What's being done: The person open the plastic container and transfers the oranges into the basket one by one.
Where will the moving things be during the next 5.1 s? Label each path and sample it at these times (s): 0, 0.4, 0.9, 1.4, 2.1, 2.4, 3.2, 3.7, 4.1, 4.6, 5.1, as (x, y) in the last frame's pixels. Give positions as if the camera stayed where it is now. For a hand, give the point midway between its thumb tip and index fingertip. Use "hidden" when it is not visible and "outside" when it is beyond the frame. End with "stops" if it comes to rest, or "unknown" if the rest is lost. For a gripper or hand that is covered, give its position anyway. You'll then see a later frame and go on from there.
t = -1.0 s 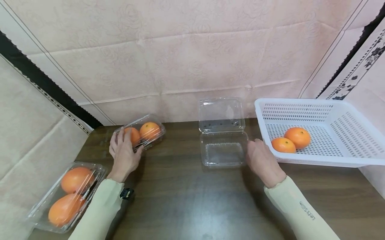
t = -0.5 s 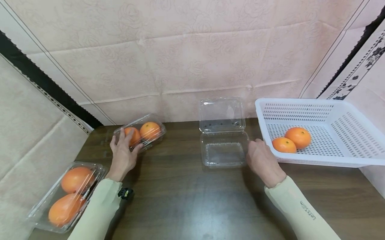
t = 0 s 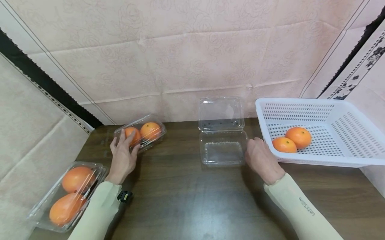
clear plastic clamshell container with oranges: (142, 133) (142, 135) (143, 138) (145, 142) (148, 146) (150, 149) (156, 157) (158, 163) (160, 167) (166, 174) (178, 174)
empty clear plastic clamshell container: (223, 133) (221, 132) (218, 129) (215, 128) (211, 125) (208, 124) (202, 121) (199, 120) (197, 120) (191, 120) (182, 121)
orange: (150, 131) (151, 133) (153, 136) (155, 140) (159, 146) (161, 149) (167, 158) (169, 164) (171, 169) (177, 174) (190, 176)
left hand: (136, 138) (136, 140) (136, 144) (137, 148) (140, 155) (142, 157) (147, 167) (150, 172) (151, 177) (156, 184) (168, 185)
right hand: (250, 153) (247, 152) (244, 150) (241, 147) (235, 143) (231, 141) (223, 137) (221, 136) (219, 134) (213, 134) (204, 135)

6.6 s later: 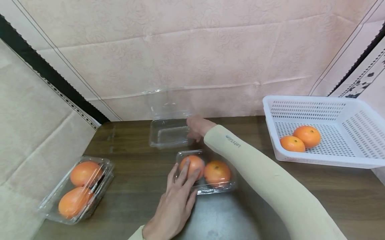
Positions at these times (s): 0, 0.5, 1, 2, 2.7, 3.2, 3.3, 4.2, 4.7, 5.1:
clear plastic clamshell container with oranges: (205, 171) (211, 172) (214, 175) (214, 177) (216, 177) (216, 172) (217, 169) (215, 156) (218, 153) (220, 150)
empty clear plastic clamshell container: (170, 120) (161, 123) (153, 129) (140, 150) (142, 144) stops
orange: (217, 173) (223, 175) (226, 176) (225, 179) (223, 181) (227, 174) (227, 171) (227, 159) (230, 155) (231, 152)
left hand: (198, 180) (205, 180) (209, 179) (212, 180) (211, 181) (211, 175) (210, 173) (206, 160) (203, 155) (203, 152)
right hand: (190, 135) (179, 139) (172, 148) (163, 161) (159, 160) (164, 149) (168, 147) (213, 152) (227, 155) (231, 155)

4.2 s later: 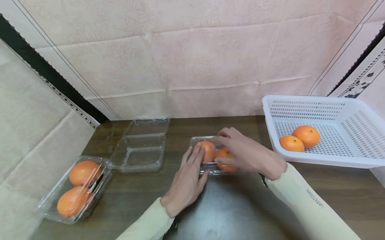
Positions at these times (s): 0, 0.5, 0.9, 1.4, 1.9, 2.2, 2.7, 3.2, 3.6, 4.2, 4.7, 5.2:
clear plastic clamshell container with oranges: (215, 156) (218, 152) (219, 149) (219, 149) (219, 148) (219, 149) (219, 150) (221, 148) (221, 141) (220, 135) (221, 137) (222, 138)
orange: (226, 159) (229, 155) (230, 152) stops
left hand: (206, 159) (202, 154) (202, 152) (202, 152) (200, 152) (198, 152) (197, 152) (196, 156) (196, 157) stops
right hand: (212, 152) (226, 155) (230, 155) (231, 153) (230, 153) (232, 153) (233, 151) (234, 132) (236, 114) (235, 116) (230, 133) (232, 146)

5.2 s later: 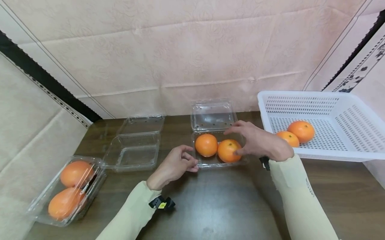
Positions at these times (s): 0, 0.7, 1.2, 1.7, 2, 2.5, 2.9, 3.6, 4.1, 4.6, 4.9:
orange: (229, 151) (229, 152) (229, 152) (229, 151) (230, 151) (232, 148) (233, 147) (235, 145) (238, 144) (240, 142) (242, 142)
right hand: (228, 144) (227, 154) (225, 155) (226, 153) (226, 153) (228, 149) (230, 148) (230, 148) (232, 146) (234, 144) (237, 144)

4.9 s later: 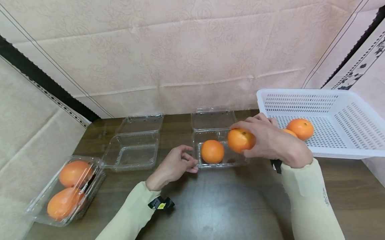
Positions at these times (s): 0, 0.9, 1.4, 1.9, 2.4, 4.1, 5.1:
orange: (241, 140) (246, 138) (248, 137) (250, 136) (253, 135) (263, 133) (268, 131)
right hand: (236, 142) (240, 140) (242, 138) (244, 137) (247, 135) (257, 132) (261, 131)

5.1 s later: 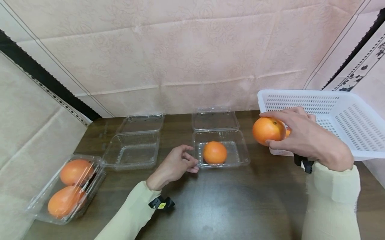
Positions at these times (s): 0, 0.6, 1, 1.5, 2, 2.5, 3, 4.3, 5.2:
orange: (269, 131) (272, 130) (274, 130) (277, 129) (281, 129) (284, 129) (287, 130) (289, 131) (289, 132)
right hand: (262, 131) (265, 130) (266, 129) (270, 128) (273, 129) (276, 128) (280, 126) (282, 128) (279, 132)

